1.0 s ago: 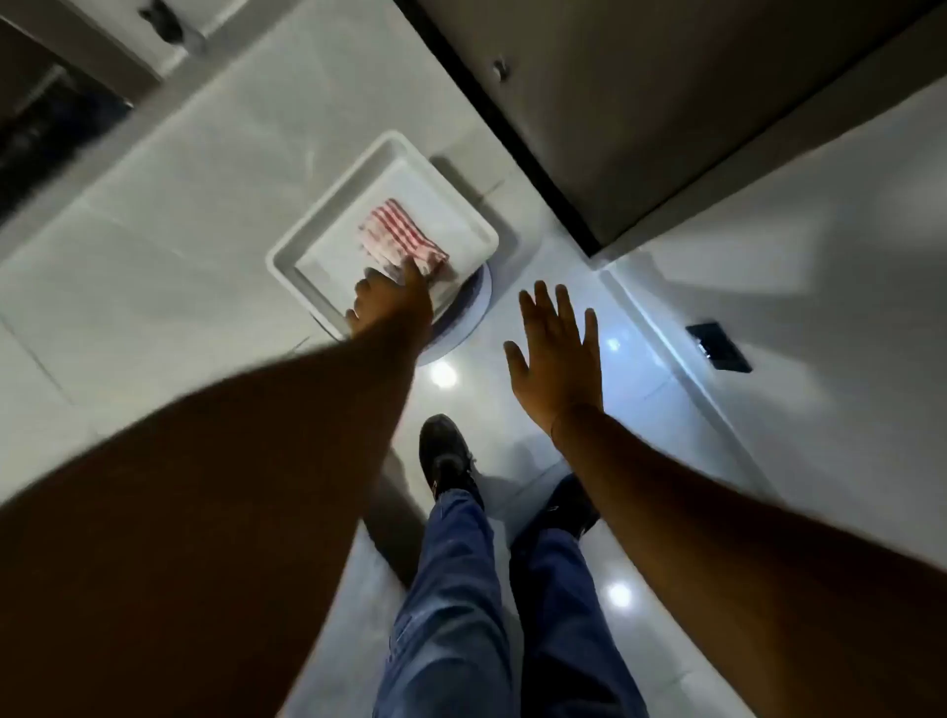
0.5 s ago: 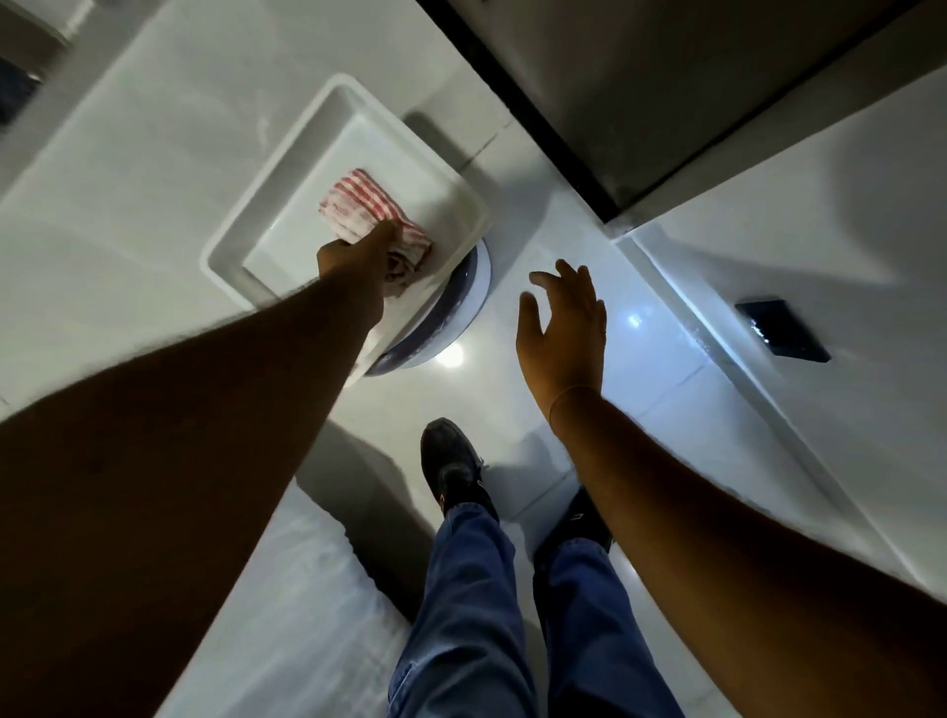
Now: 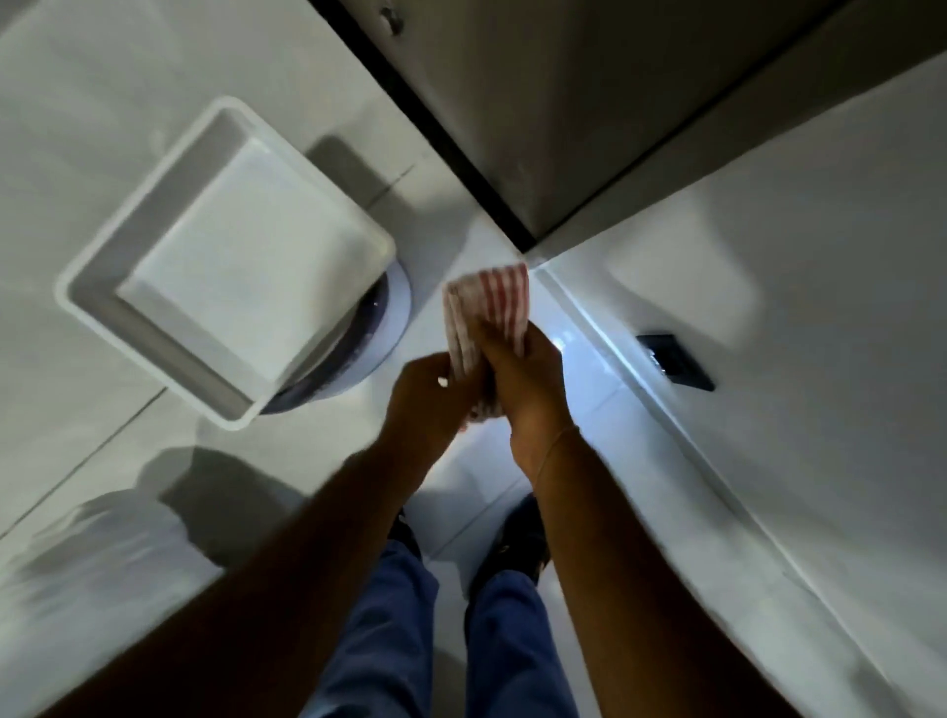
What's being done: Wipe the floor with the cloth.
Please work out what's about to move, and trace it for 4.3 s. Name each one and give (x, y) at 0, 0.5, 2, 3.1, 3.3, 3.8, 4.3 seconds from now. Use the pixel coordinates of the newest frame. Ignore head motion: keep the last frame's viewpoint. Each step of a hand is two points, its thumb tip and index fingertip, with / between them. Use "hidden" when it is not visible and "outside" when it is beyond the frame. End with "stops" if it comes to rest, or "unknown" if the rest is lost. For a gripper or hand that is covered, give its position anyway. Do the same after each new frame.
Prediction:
red and white checkered cloth: (487, 329) (548, 334) (615, 384) (600, 391) (629, 425) (590, 396) (622, 427)
left hand: (488, 365)/(487, 389) (489, 424)/(486, 421) (488, 413)/(502, 417) (495, 433)/(507, 434) (496, 434)/(508, 431) (488, 438)/(501, 435) (502, 431)/(515, 427)
right hand: (473, 329)/(477, 328) (553, 341)/(549, 311) (604, 402)/(607, 365) (593, 387)/(604, 363) (623, 422)/(632, 399) (578, 408)/(586, 371) (626, 427)/(627, 400)

